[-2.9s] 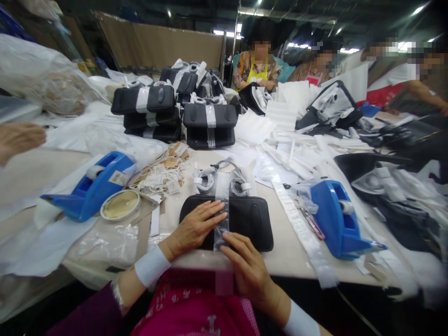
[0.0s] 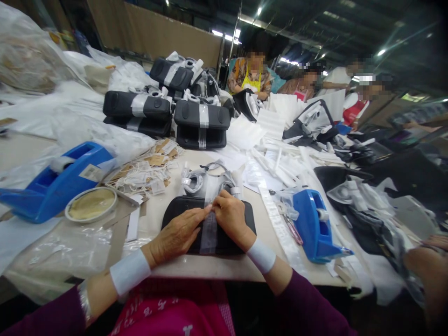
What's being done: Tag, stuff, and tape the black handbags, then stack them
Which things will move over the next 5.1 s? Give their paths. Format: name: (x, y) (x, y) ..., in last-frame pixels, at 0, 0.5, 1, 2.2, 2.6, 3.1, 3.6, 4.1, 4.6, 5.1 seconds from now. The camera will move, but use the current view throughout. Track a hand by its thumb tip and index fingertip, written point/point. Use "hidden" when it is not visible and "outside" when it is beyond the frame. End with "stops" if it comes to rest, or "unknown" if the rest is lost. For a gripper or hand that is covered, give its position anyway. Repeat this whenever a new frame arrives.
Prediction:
translucent plastic strip: (209, 231) (211, 233) (215, 227) (219, 231) (209, 239) (207, 237) (209, 234) (213, 230) (219, 232) (219, 232)
left hand: (197, 228)/(211, 210) (203, 233)/(215, 220) (205, 233)/(217, 221) (205, 234)/(218, 224) (206, 235)/(216, 226) (205, 236)/(217, 225) stops
right hand: (216, 204)/(215, 209) (213, 205)/(214, 205) (329, 206)/(323, 201) (357, 281)/(362, 293) (210, 218)/(220, 222) (201, 201)/(207, 202) (211, 197)/(208, 192) (254, 168)/(247, 166) (347, 234)/(342, 229) (350, 261)/(347, 266)

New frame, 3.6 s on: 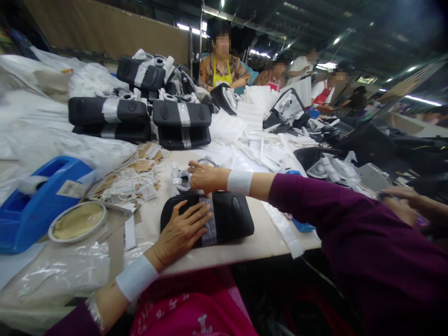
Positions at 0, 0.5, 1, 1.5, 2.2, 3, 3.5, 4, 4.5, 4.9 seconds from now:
black handbag: (207, 215) (207, 213) (206, 214) (206, 214) (207, 217) (207, 215) (207, 220) (206, 213) (207, 213) (200, 222)
translucent plastic strip: (209, 224) (210, 220) (214, 220) (214, 220) (209, 227) (207, 223) (201, 223) (202, 215) (197, 216) (197, 216)
left hand: (206, 228)/(215, 216) (205, 227)/(216, 215) (206, 228)/(216, 214) (205, 227)/(216, 215) (205, 228)/(214, 217) (205, 228)/(213, 216) (205, 230)/(211, 215) (202, 236)/(207, 218) (174, 209)/(167, 196) (155, 215)/(156, 202)
right hand: (204, 192)/(201, 188) (240, 157)/(234, 157) (325, 202)/(321, 198) (330, 223)/(328, 228) (208, 201)/(214, 203) (194, 199)/(200, 201) (198, 197)/(196, 187) (207, 170)/(202, 165) (230, 193)/(237, 181) (233, 201)/(237, 190)

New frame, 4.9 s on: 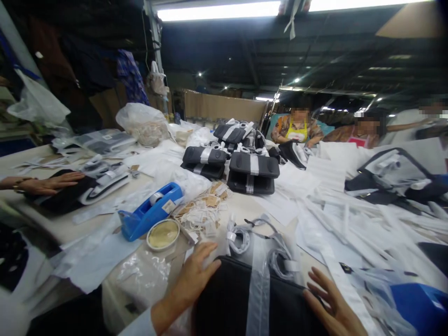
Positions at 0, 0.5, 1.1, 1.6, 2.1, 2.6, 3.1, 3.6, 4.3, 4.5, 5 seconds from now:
brown hang tag with string: hidden hidden (210, 189) (196, 174) (186, 173) (194, 172) (196, 178) (190, 203) (294, 211) (303, 211) hidden
right hand: (309, 289)/(311, 270) (301, 241)/(298, 237) (253, 206)/(249, 203) (200, 171)/(200, 166) (193, 177)/(196, 175) (204, 172)/(204, 169) (204, 187)/(199, 176) (207, 211)/(200, 180) (280, 188)/(273, 191) (290, 189)/(282, 193) (280, 230)/(275, 228)

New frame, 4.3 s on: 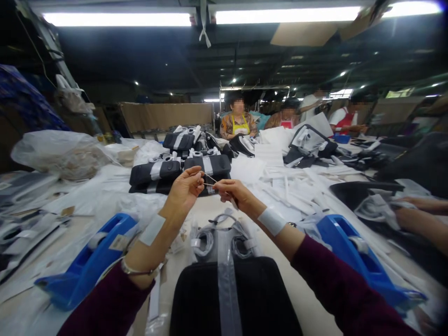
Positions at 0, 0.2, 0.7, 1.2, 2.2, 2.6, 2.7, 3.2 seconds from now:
brown hang tag with string: (233, 202) (244, 198) hidden hidden hidden hidden hidden hidden
left hand: (203, 175)/(200, 169) (212, 183)/(211, 181) (228, 226)/(230, 225) (230, 222)/(233, 229) (220, 213)/(215, 209) (222, 210)/(221, 200) (225, 209)/(226, 198) (236, 209)/(237, 210)
right hand: (217, 187)/(214, 190) (228, 184)/(226, 188) (238, 220)/(234, 220) (236, 219)/(234, 219) (230, 207)/(235, 209) (228, 216)/(229, 212) (228, 214)/(229, 212) (233, 212)/(233, 210)

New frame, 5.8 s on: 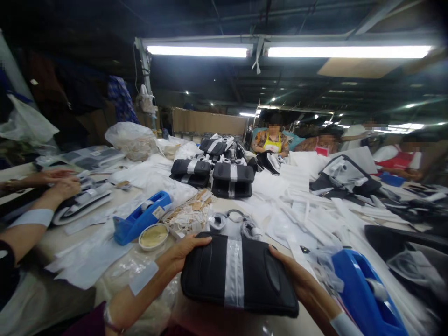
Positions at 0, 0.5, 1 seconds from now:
black handbag: (237, 268) (192, 159) (190, 160)
translucent plastic strip: (234, 273) (191, 161) (190, 160)
left hand: (213, 241)/(213, 240) (180, 149)/(180, 152) (184, 153)/(181, 152)
right hand: (266, 249)/(259, 253) (211, 152)/(208, 154) (203, 151)/(205, 151)

